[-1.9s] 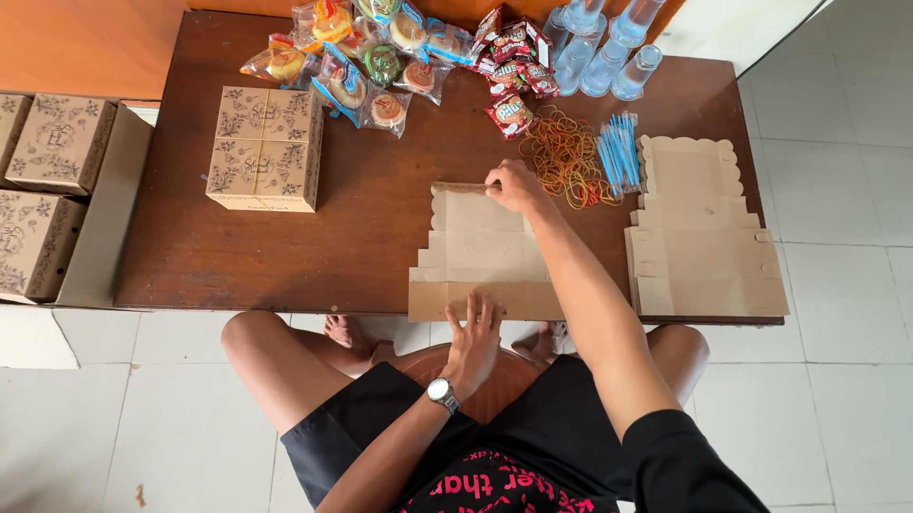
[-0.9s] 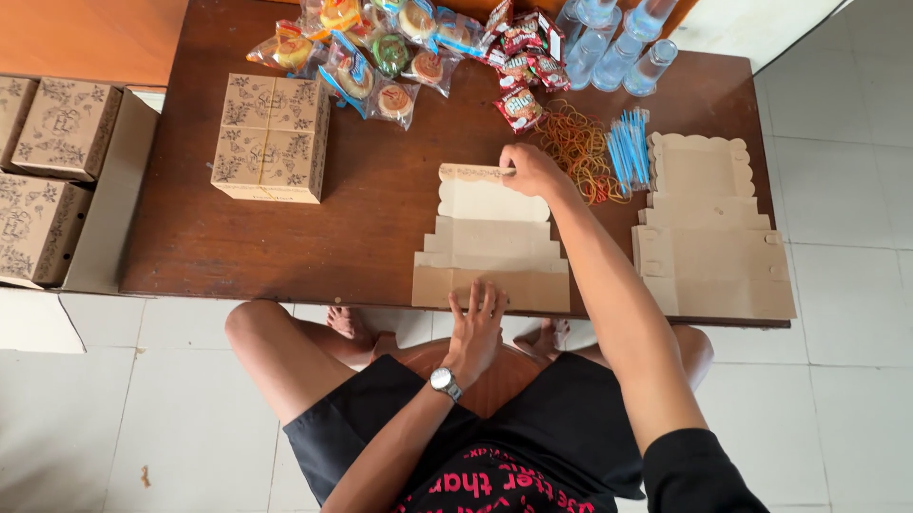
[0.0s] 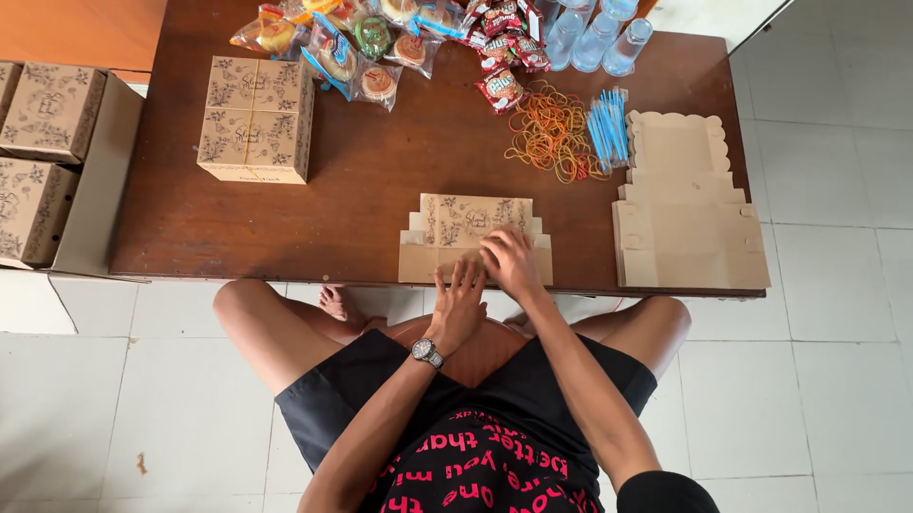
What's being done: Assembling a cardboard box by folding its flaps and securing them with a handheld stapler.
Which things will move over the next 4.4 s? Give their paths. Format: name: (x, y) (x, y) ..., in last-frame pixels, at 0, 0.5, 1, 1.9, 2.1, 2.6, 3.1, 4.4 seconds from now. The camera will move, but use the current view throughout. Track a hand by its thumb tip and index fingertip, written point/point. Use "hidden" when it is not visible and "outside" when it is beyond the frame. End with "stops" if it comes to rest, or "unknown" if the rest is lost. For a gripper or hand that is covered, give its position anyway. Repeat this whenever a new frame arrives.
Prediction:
brown cardboard box blank with scalloped lid: (475, 239) (476, 242) (477, 240) (477, 241) (476, 241) (474, 241) (477, 241) (480, 214)
left hand: (483, 306)/(485, 271) (502, 235)/(486, 214) (465, 228)/(448, 198) (465, 229)/(448, 197) (463, 228)/(447, 198) (497, 219)/(479, 193) (458, 220)/(450, 196) (461, 262)/(467, 236)
right hand: (481, 249)/(481, 244) (483, 250)/(485, 247) (469, 247)/(479, 242) (482, 226)/(503, 196) (482, 231)/(514, 197) (498, 243)/(509, 201) (482, 230)/(510, 199) (496, 167)/(497, 176)

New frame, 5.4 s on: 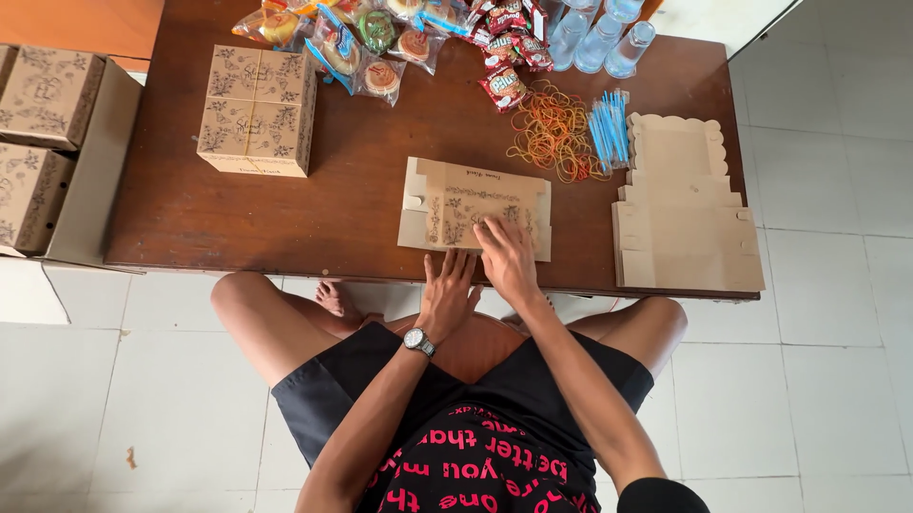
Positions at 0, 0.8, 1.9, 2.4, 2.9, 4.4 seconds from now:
left hand: (479, 287)/(474, 257) (496, 255)/(493, 246) (451, 208)/(445, 171) (455, 202)/(439, 170) (497, 204)/(489, 178) (447, 207)/(437, 177)
right hand: (488, 243)/(476, 227) (478, 261)/(474, 242) (424, 200)/(438, 173) (485, 193)/(506, 165) (502, 200)/(529, 171) (503, 199)/(524, 174)

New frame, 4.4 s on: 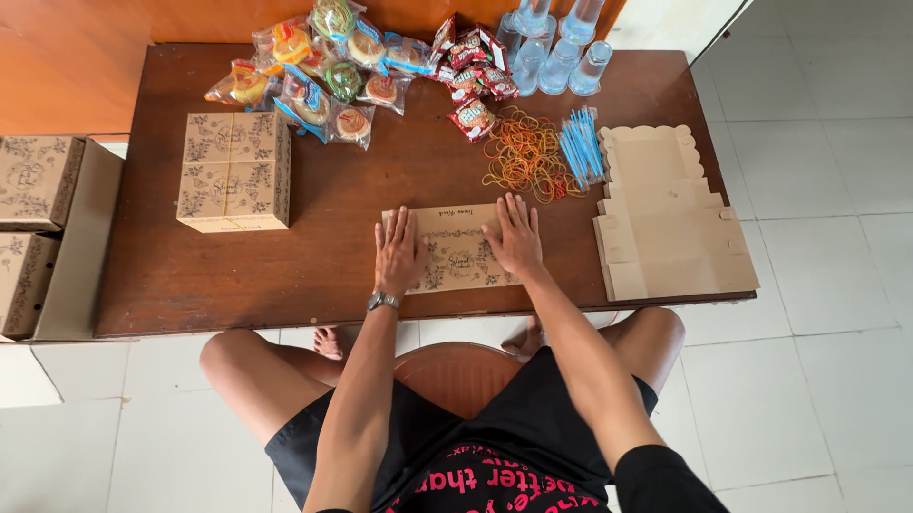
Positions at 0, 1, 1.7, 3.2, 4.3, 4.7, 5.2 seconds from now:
brown cardboard box blank with scalloped lid: (459, 248) (455, 251) (455, 225) (433, 221) stops
left hand: (426, 240)/(413, 212) (409, 280)/(401, 242) (400, 176)/(391, 174) (469, 284)/(458, 255) (471, 287)/(471, 265) stops
right hand: (481, 226)/(499, 199) (523, 268)/(516, 256) (518, 267)/(511, 256) (519, 271)/(531, 255) (478, 294)/(479, 275) (474, 293)/(479, 263) (475, 292)/(479, 266)

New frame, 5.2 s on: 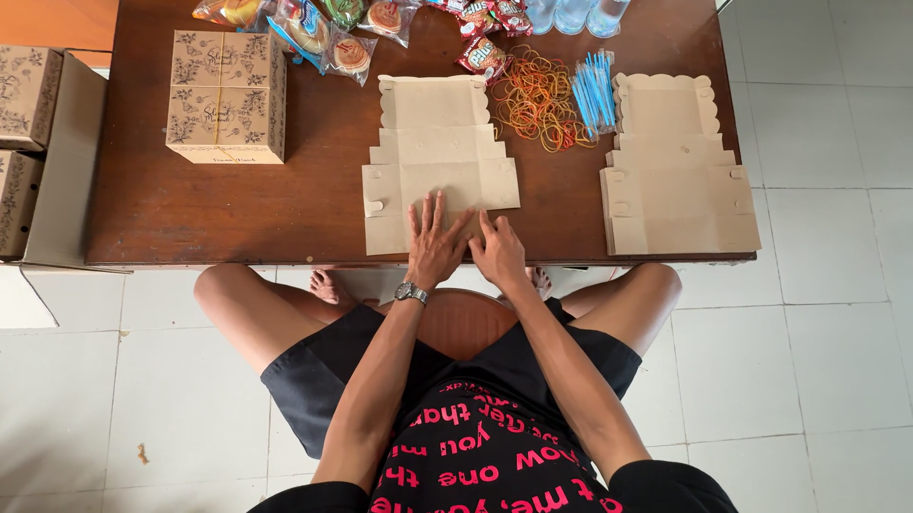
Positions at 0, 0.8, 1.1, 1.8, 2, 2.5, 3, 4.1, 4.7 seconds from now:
left hand: (471, 234)/(475, 211) (472, 236)/(473, 209) (472, 237)/(474, 210) (475, 238)/(465, 206) (475, 238)/(462, 202) (473, 239)/(455, 193) (473, 239)/(457, 194) (469, 240)/(458, 202) (472, 240)/(458, 203)
right hand: (476, 240)/(482, 215) (484, 263)/(484, 249) (495, 244)/(494, 237) (505, 216)/(538, 198) (490, 225)/(502, 200) (474, 235)/(476, 208) (474, 234)/(475, 211) (464, 221)/(480, 200) (461, 189)/(477, 172)

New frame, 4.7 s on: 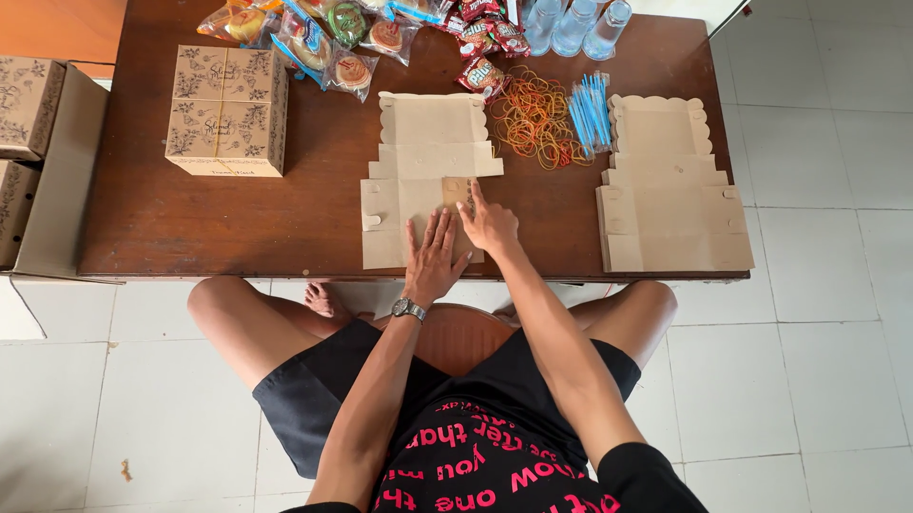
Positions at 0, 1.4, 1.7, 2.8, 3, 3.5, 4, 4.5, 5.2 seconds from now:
left hand: (470, 253)/(456, 217) (468, 253)/(454, 217) (469, 255)/(454, 216) (465, 249)/(459, 217) (465, 246)/(459, 217) (468, 249)/(463, 209) (465, 244)/(469, 187) stops
right hand: (460, 203)/(475, 186) (466, 242)/(480, 225) (469, 256)/(481, 242) (489, 185)/(510, 182) (490, 176)/(497, 173) (475, 195)/(470, 180) (471, 193)/(469, 176) (473, 188)/(478, 171) (470, 178)/(479, 153)

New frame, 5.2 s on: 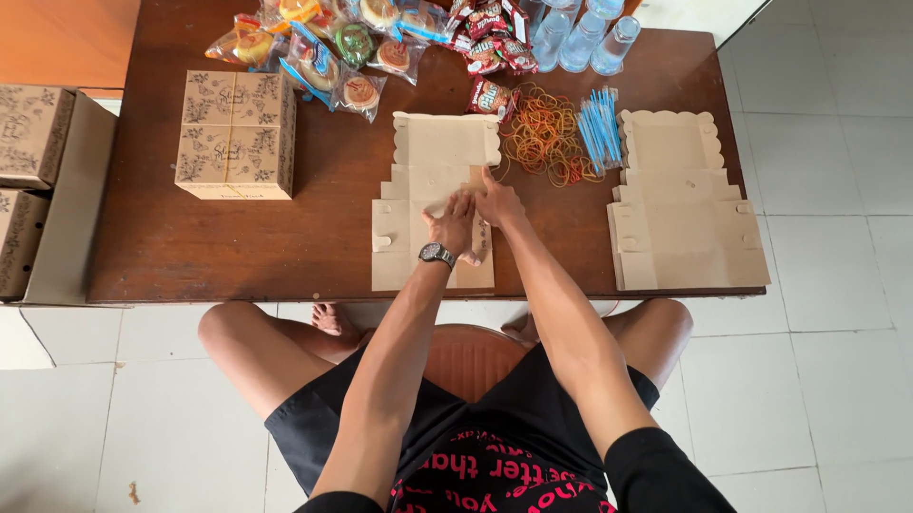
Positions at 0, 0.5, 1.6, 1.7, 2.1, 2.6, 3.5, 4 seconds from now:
left hand: (473, 260)/(474, 200) (472, 255)/(474, 201) (469, 259)/(456, 208) (466, 264)/(451, 218) (431, 269)/(413, 248) (397, 280)/(371, 258) (424, 278)/(416, 262) (447, 293)/(423, 273)
right hand: (478, 194)/(486, 168) (483, 227)/(485, 205) (476, 246)/(467, 215) (473, 242)/(465, 217) stops

